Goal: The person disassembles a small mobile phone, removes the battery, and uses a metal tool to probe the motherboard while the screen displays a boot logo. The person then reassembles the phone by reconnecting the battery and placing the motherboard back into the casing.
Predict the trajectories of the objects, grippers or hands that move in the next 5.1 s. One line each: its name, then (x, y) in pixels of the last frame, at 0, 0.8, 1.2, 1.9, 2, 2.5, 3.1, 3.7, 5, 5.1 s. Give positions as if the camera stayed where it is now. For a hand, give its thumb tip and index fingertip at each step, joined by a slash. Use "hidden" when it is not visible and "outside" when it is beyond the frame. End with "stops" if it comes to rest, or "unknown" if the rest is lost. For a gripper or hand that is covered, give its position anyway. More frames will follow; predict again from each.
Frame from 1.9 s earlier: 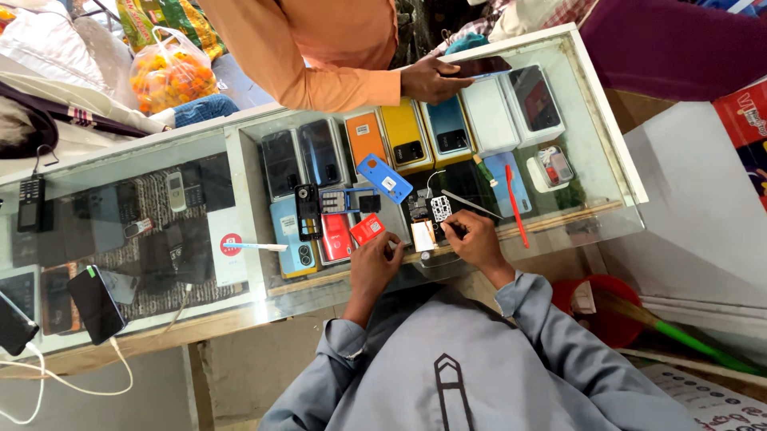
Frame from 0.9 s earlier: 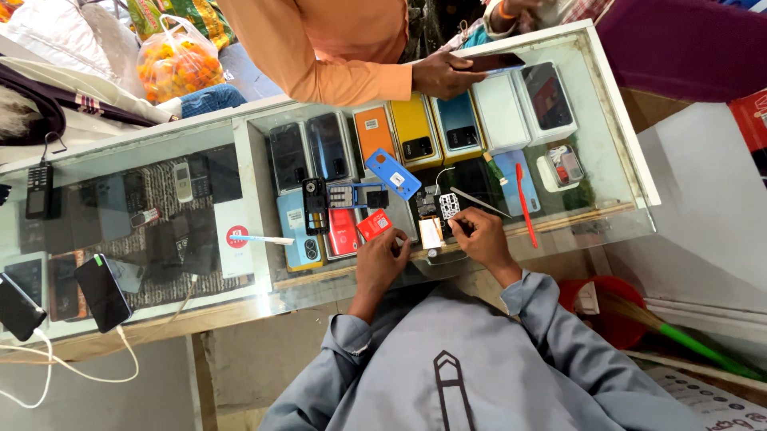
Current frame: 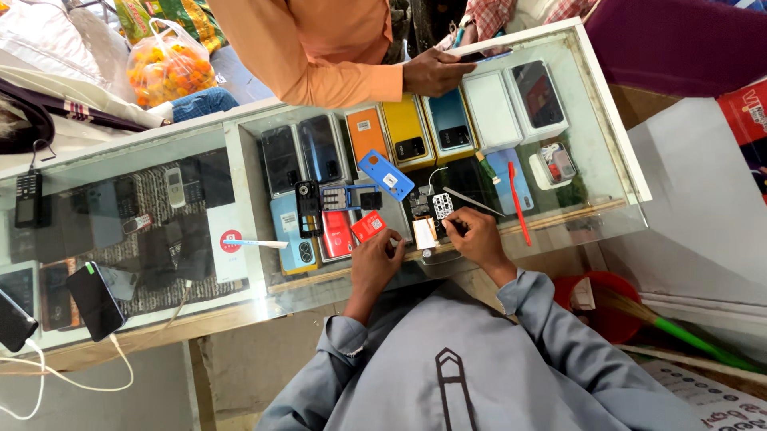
left hand: (404, 242)/(397, 242) (405, 243)/(399, 243) (406, 244)/(399, 243) (407, 242)/(400, 242) (406, 242)/(399, 242) (408, 239)/(400, 240) (411, 242)/(403, 242) (415, 238)/(409, 213) (411, 227)/(407, 211) (409, 219)/(405, 209)
right hand: (446, 222)/(449, 221) (446, 222)/(451, 222) (447, 223)/(451, 221) (447, 220)/(452, 219) (448, 220)/(452, 218) (448, 216)/(453, 213) (447, 205)/(449, 204) (422, 215)/(425, 207) (418, 210)/(417, 208) (417, 215)/(414, 216)

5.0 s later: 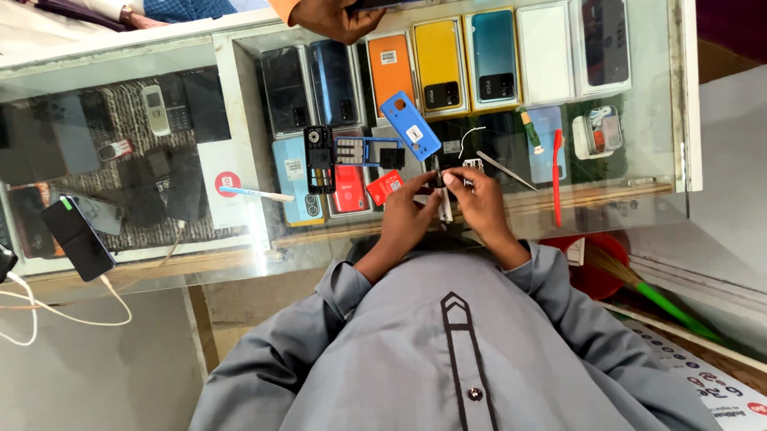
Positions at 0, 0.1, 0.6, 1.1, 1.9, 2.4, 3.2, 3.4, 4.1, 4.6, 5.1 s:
phone motherboard with attached screen: (441, 187) (435, 187) (430, 183) (418, 177) (430, 188) (436, 191) (453, 188) (456, 194) (450, 197) (453, 211) (454, 211)
white keypad membrane with black markings: (472, 169) (472, 169) (473, 172) (472, 173) (500, 185) (467, 219) (477, 220) (480, 222) (475, 221) (453, 211) (453, 204)
left hand: (437, 195)/(432, 175) (435, 186)/(430, 171) (423, 184)/(422, 174) (411, 181)/(412, 173) (407, 206)/(408, 176) (415, 214)/(419, 184) (443, 216)/(435, 198) (430, 209)/(434, 201) (433, 220)/(442, 214) (431, 231)/(441, 207) (432, 234)/(442, 210)
right hand: (448, 177)/(445, 173) (446, 182)/(439, 181) (475, 181)/(478, 167) (472, 175)/(480, 160) (511, 182)/(513, 179) (459, 223)/(466, 218) (480, 225)/(482, 221) (487, 228)/(488, 221) (484, 227)/(486, 220) (446, 211)/(449, 197) (446, 204)/(448, 192)

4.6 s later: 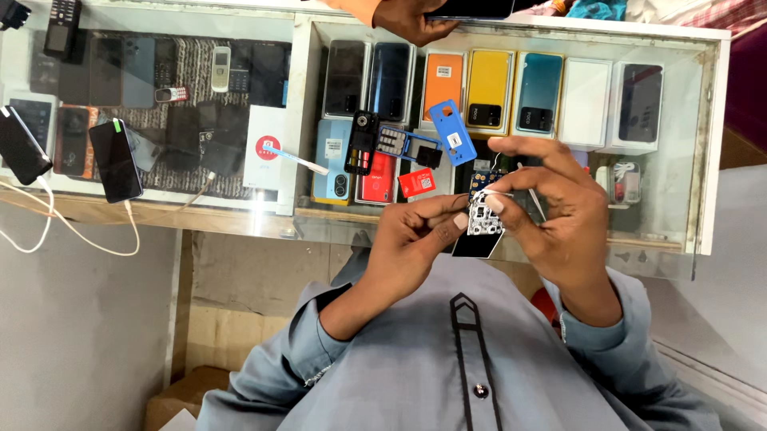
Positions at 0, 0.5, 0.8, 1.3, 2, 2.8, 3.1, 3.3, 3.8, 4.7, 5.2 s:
left hand: (465, 220)/(478, 202) (466, 222)/(479, 204) (465, 223)/(480, 204) (464, 224)/(479, 205) (464, 223)/(482, 210) (478, 245)/(485, 206) stops
right hand: (488, 198)/(494, 185) (489, 193)/(494, 182) (489, 194)/(494, 183) (490, 193)/(496, 182) (494, 196)/(496, 184) (494, 202)/(491, 190) (493, 201)/(491, 190) (494, 199)/(492, 189) (501, 194)/(503, 184) (502, 193)/(510, 189) (500, 194)/(509, 189)

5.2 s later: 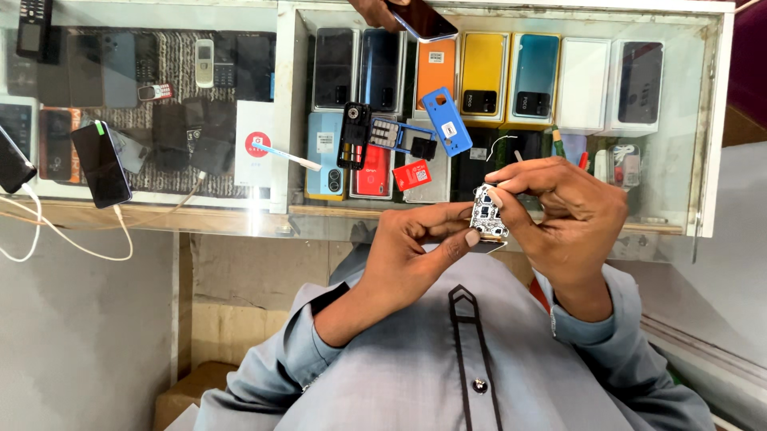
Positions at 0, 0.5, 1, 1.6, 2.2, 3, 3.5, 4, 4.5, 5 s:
right hand: (497, 190)/(505, 184) (502, 187)/(506, 181) (504, 186)/(506, 180) (519, 179)/(513, 176) (508, 179)/(502, 176) (501, 187)/(497, 188) (501, 188)/(501, 187) (500, 191)/(502, 190) (526, 200)/(531, 164) (514, 228)/(521, 193)

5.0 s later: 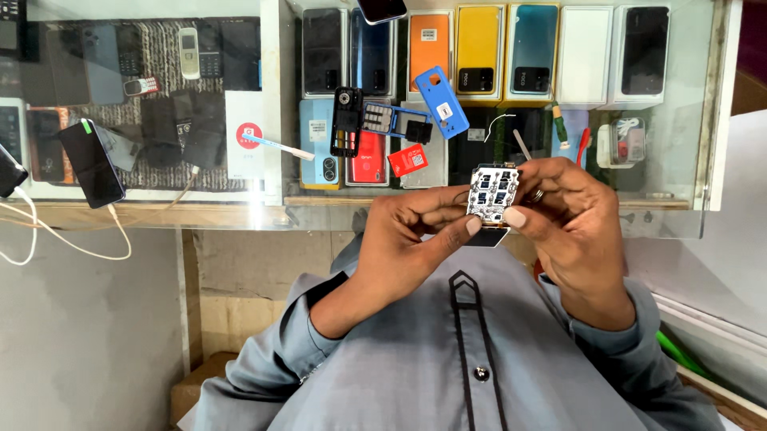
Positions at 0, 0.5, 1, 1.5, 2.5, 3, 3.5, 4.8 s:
right hand: (512, 212)/(519, 175) (504, 211)/(522, 159) (502, 210)/(521, 152) (511, 211)/(531, 148) (514, 179)/(524, 175) (512, 178)/(521, 174) (513, 178)/(522, 174) (506, 202)/(512, 157)

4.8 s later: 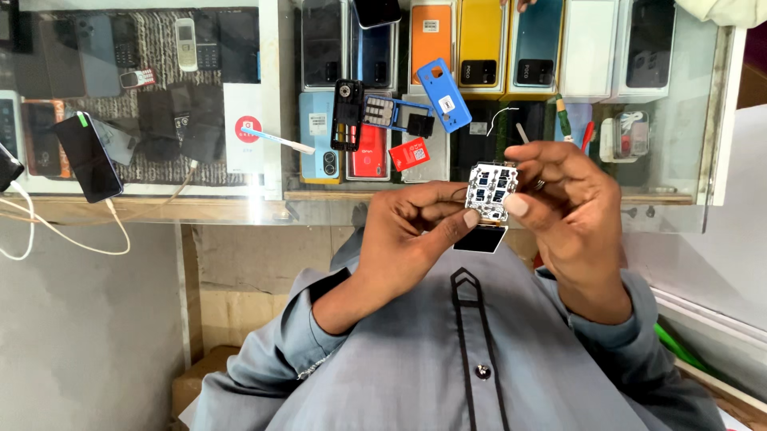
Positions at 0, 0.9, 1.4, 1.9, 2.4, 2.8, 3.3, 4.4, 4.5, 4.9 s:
phone motherboard with attached screen: (488, 205) (484, 206) (486, 206) (484, 208) (471, 197) (457, 187) (486, 167) (501, 173) (498, 177) (484, 194)
white keypad membrane with black markings: (491, 193) (486, 193) (486, 200) (485, 204) (470, 194) (460, 184) (495, 165) (507, 169) (503, 172) (484, 190)
black phone housing: (346, 115) (346, 115) (346, 115) (346, 115) (346, 115) (346, 115) (346, 115) (331, 108) (348, 109) (443, 177)
left hand: (470, 216)/(483, 192) (474, 211)/(479, 198) (473, 217)/(476, 205) (474, 216)/(475, 207) (469, 206)/(472, 189) (454, 194)/(454, 182) (415, 165)/(405, 133) (332, 109)/(322, 101) (345, 109)/(334, 103) (440, 148)/(441, 136)
right hand: (509, 199)/(516, 152) (496, 208)/(503, 164) (493, 203)/(490, 188) (497, 195)/(500, 189) (480, 196)/(481, 182) (465, 195)/(469, 177) (497, 166)/(499, 159) (507, 169)/(513, 160) (504, 171)/(506, 160) (490, 191)/(497, 154)

